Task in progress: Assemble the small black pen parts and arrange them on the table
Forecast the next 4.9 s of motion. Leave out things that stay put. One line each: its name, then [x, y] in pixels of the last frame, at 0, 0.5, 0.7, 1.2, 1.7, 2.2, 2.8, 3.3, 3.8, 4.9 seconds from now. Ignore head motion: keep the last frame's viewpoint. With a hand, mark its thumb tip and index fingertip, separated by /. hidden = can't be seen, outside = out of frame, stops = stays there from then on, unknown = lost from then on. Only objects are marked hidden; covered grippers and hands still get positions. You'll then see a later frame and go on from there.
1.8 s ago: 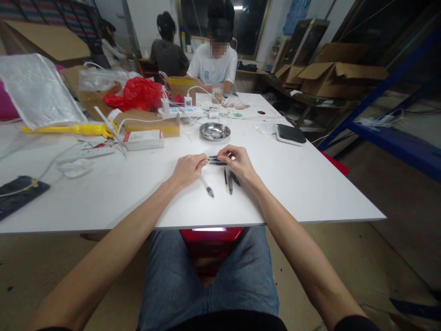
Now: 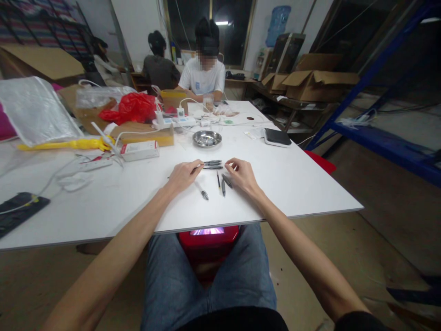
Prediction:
black pen grip section: [227, 181] [225, 180] [225, 180] [216, 157] [217, 162] [214, 162] [209, 162] [209, 167] hidden [213, 163]
left hand: [203, 166]/[203, 168] [203, 168]/[203, 171] [203, 169]/[204, 171] [203, 168]/[204, 171] [202, 168]/[203, 170] [202, 167]/[204, 170] [202, 167]/[202, 167] [205, 171]/[211, 157] [204, 173]/[213, 158] [201, 164]/[200, 165]
right hand: [226, 166]/[225, 167] [226, 177]/[229, 180] [226, 180]/[229, 184] [218, 157]/[221, 158] [217, 153]/[216, 160] [214, 157]/[214, 158] [211, 162]/[211, 159] [206, 167]/[204, 169] [206, 163]/[207, 174] [208, 162]/[209, 165]

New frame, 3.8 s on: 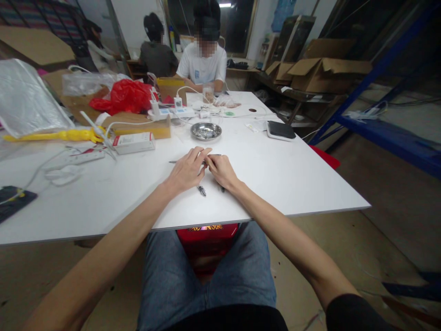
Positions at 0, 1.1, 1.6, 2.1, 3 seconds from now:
left hand: [202, 167]/[212, 152] [199, 158]/[198, 158] [200, 158]/[198, 159] [202, 159]/[199, 159] [201, 160]/[200, 163]
right hand: [204, 157]/[205, 168] [207, 156]/[207, 159] [206, 157]/[206, 160] [208, 151]/[212, 165] [205, 157]/[206, 163]

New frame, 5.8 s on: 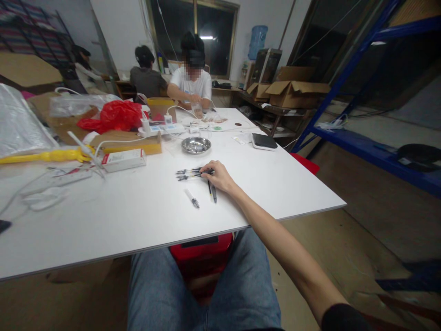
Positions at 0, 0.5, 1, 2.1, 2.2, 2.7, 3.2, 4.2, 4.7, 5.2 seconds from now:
clear pen barrel with black clicker: [192, 199] [192, 199] [192, 199] [188, 198] [187, 192] [188, 166] [193, 173] [190, 175] [183, 170] [185, 172]
thin black ink refill: [209, 188] [209, 188] [209, 188] [209, 183] [210, 182] [211, 154] [203, 163] [199, 171] [194, 164] [195, 166]
right hand: [202, 175]/[199, 173] [202, 177]/[200, 175] [201, 173]/[201, 175] [209, 181]/[209, 185] [210, 181]/[210, 185] [212, 145]/[213, 152] [205, 153]/[208, 159] [195, 167]/[203, 178] [196, 197]/[195, 190] [197, 193]/[199, 191]

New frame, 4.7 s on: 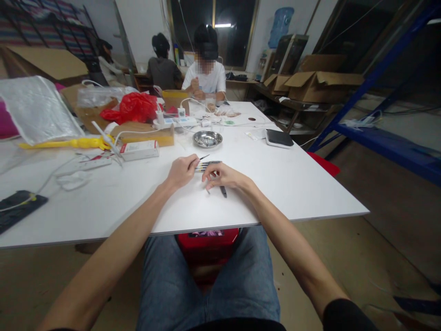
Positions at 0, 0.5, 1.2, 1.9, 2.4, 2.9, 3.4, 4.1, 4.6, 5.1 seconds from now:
clear pen barrel with black clicker: [193, 163] [195, 164] [194, 166] [196, 167] stops
black pen grip section: [223, 191] [223, 191] [223, 191] [223, 191] [223, 191] [223, 191] [223, 191] [223, 191] [223, 191] [219, 161]
tiny metal spring: [208, 192] [206, 185] [211, 179] [211, 173] [213, 163] [212, 161] [211, 162] hidden hidden hidden
left hand: [197, 160]/[195, 168] [200, 163]/[198, 171] [199, 164]/[199, 171] [201, 166]/[200, 172] [202, 168]/[203, 173] [201, 168]/[206, 167] [201, 168]/[212, 165] [210, 172]/[209, 172] [209, 169]/[211, 169] [206, 167]/[205, 173]
right hand: [205, 190]/[204, 183] [205, 185]/[208, 184] [211, 179]/[211, 177] [212, 176]/[211, 176] [214, 160]/[213, 162] [212, 165]/[212, 164] [212, 165]/[213, 164] [206, 165]/[214, 169] [211, 165]/[220, 173] [214, 161]/[210, 164]

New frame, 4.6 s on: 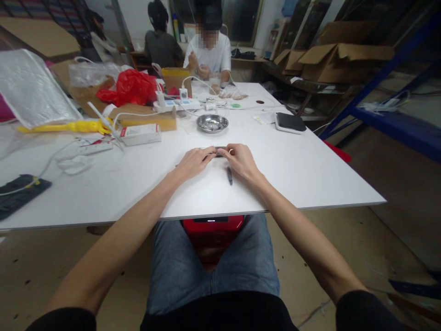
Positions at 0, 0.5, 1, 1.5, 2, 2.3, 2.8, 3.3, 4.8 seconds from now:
clear pen barrel with black clicker: [203, 158] [203, 154] [202, 157] [202, 154] [203, 153] [204, 153] [206, 155] [211, 149] [205, 149]
black pen grip section: [229, 176] [226, 145] [219, 150] [220, 147] [218, 148] [218, 149] [220, 153] [224, 148] [219, 148]
left hand: [214, 155]/[216, 155] [211, 152]/[210, 159] [211, 154]/[211, 160] [211, 152]/[210, 158] [212, 153]/[212, 154] [211, 156]/[209, 156] [212, 157]/[214, 146] [219, 157]/[224, 129] [210, 151]/[208, 152]
right hand: [217, 150]/[226, 159] [220, 146]/[216, 149] [217, 149]/[211, 151] [216, 150]/[211, 149] [214, 147]/[213, 148] [214, 155]/[212, 145] [208, 155]/[211, 151] [217, 139]/[219, 147] [215, 142]/[221, 159]

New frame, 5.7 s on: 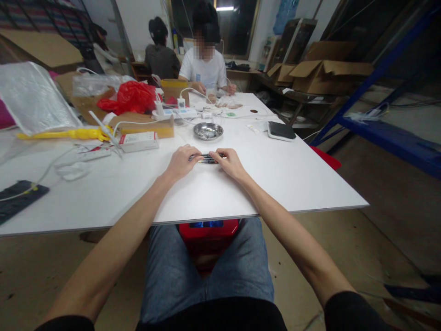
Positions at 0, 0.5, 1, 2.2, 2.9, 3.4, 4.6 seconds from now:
left hand: [204, 157]/[201, 159] [205, 168]/[205, 150] [203, 162]/[206, 153] [191, 141]/[189, 134] [193, 141]/[191, 132] [190, 139]/[187, 132] [177, 142]/[182, 142]
right hand: [209, 151]/[216, 163] [208, 167]/[209, 156] [207, 165]/[205, 151] [208, 151]/[212, 140] [212, 149]/[217, 138] [213, 151]/[217, 140] [226, 157]/[228, 142]

